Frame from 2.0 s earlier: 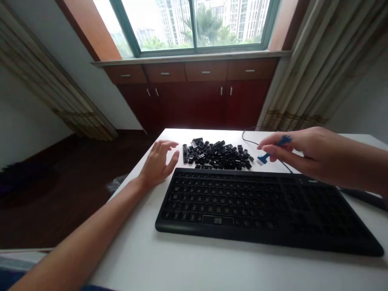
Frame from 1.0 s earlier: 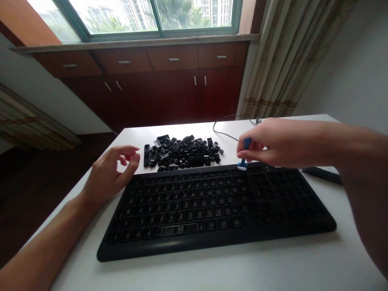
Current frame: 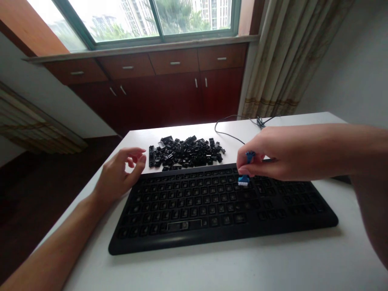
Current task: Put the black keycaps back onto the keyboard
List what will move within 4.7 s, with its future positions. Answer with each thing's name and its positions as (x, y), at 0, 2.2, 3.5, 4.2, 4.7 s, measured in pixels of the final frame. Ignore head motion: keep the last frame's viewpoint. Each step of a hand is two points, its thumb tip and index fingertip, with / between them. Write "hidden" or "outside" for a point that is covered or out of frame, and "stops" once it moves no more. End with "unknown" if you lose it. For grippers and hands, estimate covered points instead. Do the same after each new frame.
small blue cleaning brush: (247, 166) hidden (243, 152) stops
long black spacebar keycap: (152, 156) (150, 157) (142, 156) (182, 180) (179, 211)
left hand: (145, 161)/(142, 152) (145, 160)/(148, 159) (144, 160)/(143, 153) (171, 192)/(170, 178) (165, 194)/(173, 197)

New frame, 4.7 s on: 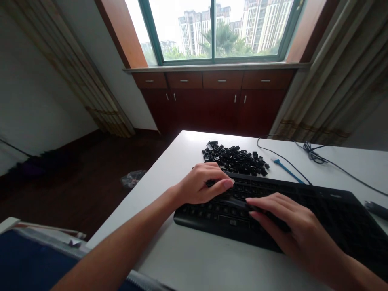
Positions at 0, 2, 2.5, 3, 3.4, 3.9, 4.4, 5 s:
long black spacebar keycap: (233, 203) (227, 218) stops
dark keycap puller tool: (378, 210) outside outside outside (385, 162) outside (321, 173) (251, 208)
left hand: (232, 184)/(233, 189) (228, 194)/(215, 201) (227, 188)/(214, 196) (224, 187)/(214, 195) (224, 187)/(213, 195) (225, 188)/(213, 195) (223, 180)/(209, 186) (225, 182)/(211, 187)
right hand: (259, 216)/(247, 204) outside outside outside (386, 154)/outside outside (325, 152)/(318, 148) (222, 198)/(253, 233)

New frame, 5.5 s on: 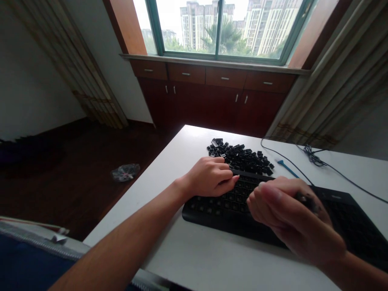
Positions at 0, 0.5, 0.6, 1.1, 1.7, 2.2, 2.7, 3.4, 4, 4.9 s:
dark keycap puller tool: (303, 202) (272, 196) (276, 196) (268, 205) (263, 210) (262, 210) (269, 191) (268, 198) (270, 167) (265, 185)
left hand: (237, 180)/(222, 185) (235, 179)/(220, 184) (234, 176)/(220, 183) (222, 158)/(219, 157) (213, 150)/(211, 146) (219, 147)/(216, 140) (216, 147)/(215, 143) (216, 147)/(218, 145) (217, 148)/(216, 144) (219, 150)/(219, 149)
right hand: (247, 187)/(273, 221) (248, 187)/(270, 216) (245, 188)/(265, 216) (235, 201)/(265, 221) (235, 204)/(260, 224) (232, 215)/(260, 226) (243, 183)/(259, 207) (241, 191)/(260, 213) (263, 154)/(280, 174) (262, 153)/(281, 167)

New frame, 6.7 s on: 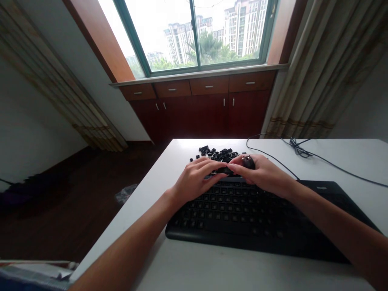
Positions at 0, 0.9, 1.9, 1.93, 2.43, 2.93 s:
dark keycap puller tool: (249, 165) (302, 207) (323, 216) (326, 218) (328, 226) (333, 240)
wide black keycap: (227, 170) (270, 193) (286, 204) (286, 205) (289, 210) (287, 217)
left hand: (223, 177)/(227, 166) (244, 201)/(253, 197) (254, 223)/(259, 215) stops
right hand: (229, 167)/(229, 169) (286, 206)/(272, 192) (304, 215)/(295, 211) (304, 216)/(294, 212) (303, 217)/(292, 216) (306, 228)/(292, 225)

